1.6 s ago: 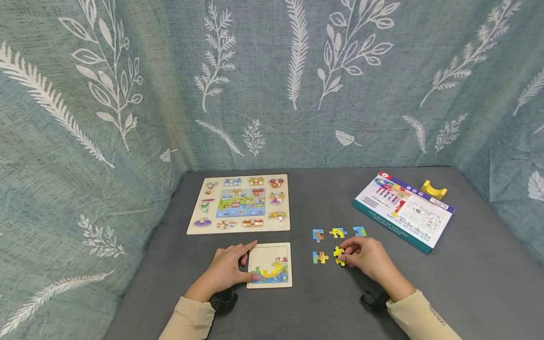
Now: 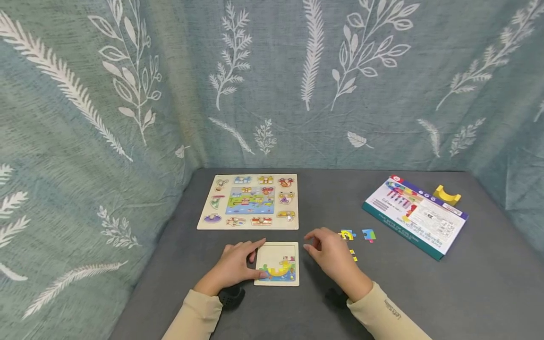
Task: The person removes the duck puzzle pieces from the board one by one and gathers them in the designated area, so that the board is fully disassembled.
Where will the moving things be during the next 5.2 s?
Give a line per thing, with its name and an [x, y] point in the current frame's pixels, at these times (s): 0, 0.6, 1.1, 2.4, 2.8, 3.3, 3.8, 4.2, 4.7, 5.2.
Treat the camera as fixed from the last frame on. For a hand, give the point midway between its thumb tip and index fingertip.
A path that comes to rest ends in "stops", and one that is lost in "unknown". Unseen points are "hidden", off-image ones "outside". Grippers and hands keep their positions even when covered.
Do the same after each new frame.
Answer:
pink, green and yellow jigsaw piece: [289, 262] [289, 262] [286, 262] [286, 262] [286, 262] [286, 263] [287, 260] [320, 242] [358, 244] [371, 254]
left hand: [258, 254] [258, 252] [258, 250] [258, 250] [258, 251] [270, 273] stops
right hand: [294, 243] [275, 255] [275, 258] [276, 260] [275, 260] [275, 260] [274, 254] [306, 240] [344, 242] [358, 247]

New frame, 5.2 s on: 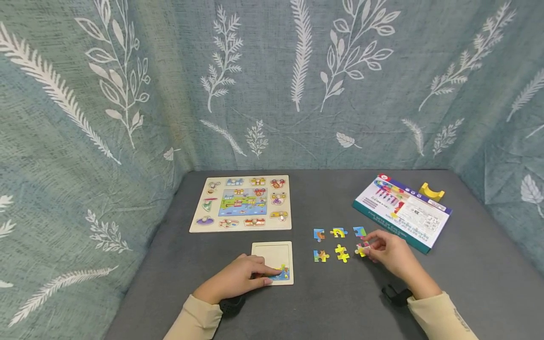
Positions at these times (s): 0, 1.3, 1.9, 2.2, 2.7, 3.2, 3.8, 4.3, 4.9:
blue and green corner jigsaw piece: [258, 274] [258, 274] [258, 274] [259, 274] [258, 274] [259, 274] [260, 271] [263, 263] [305, 255]
left hand: [267, 274] [249, 248] stops
right hand: [350, 244] [317, 239] [253, 263] [248, 271] [249, 274] [248, 270] [250, 271] [254, 259] [295, 251]

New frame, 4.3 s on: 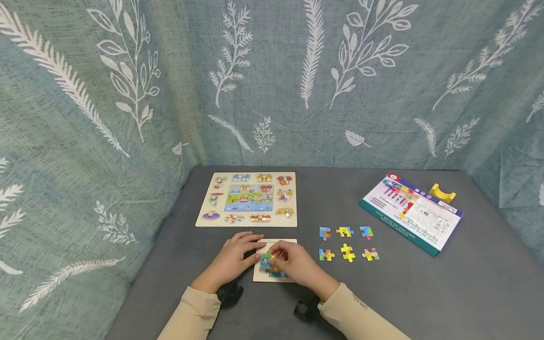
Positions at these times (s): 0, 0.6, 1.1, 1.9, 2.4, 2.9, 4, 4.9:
blue and green corner jigsaw piece: [268, 261] [310, 254] [323, 274] [331, 282] stops
right hand: [259, 255] [300, 249] [311, 268] [319, 276] [312, 269] [275, 262] [262, 271] [266, 266]

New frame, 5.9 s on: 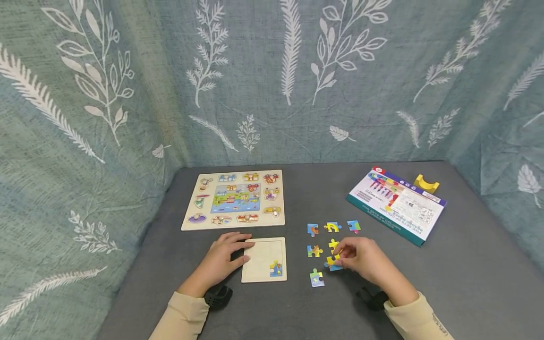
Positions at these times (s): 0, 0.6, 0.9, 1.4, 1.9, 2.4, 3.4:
yellow and blue edge jigsaw piece: [334, 263] [341, 274] stops
blue and yellow corner jigsaw piece: [275, 270] [275, 270] [275, 270] [275, 270] [275, 270] [276, 270] [322, 261]
right hand: [323, 257] [329, 269] [328, 270] [299, 263] [269, 261] [264, 269] [303, 254]

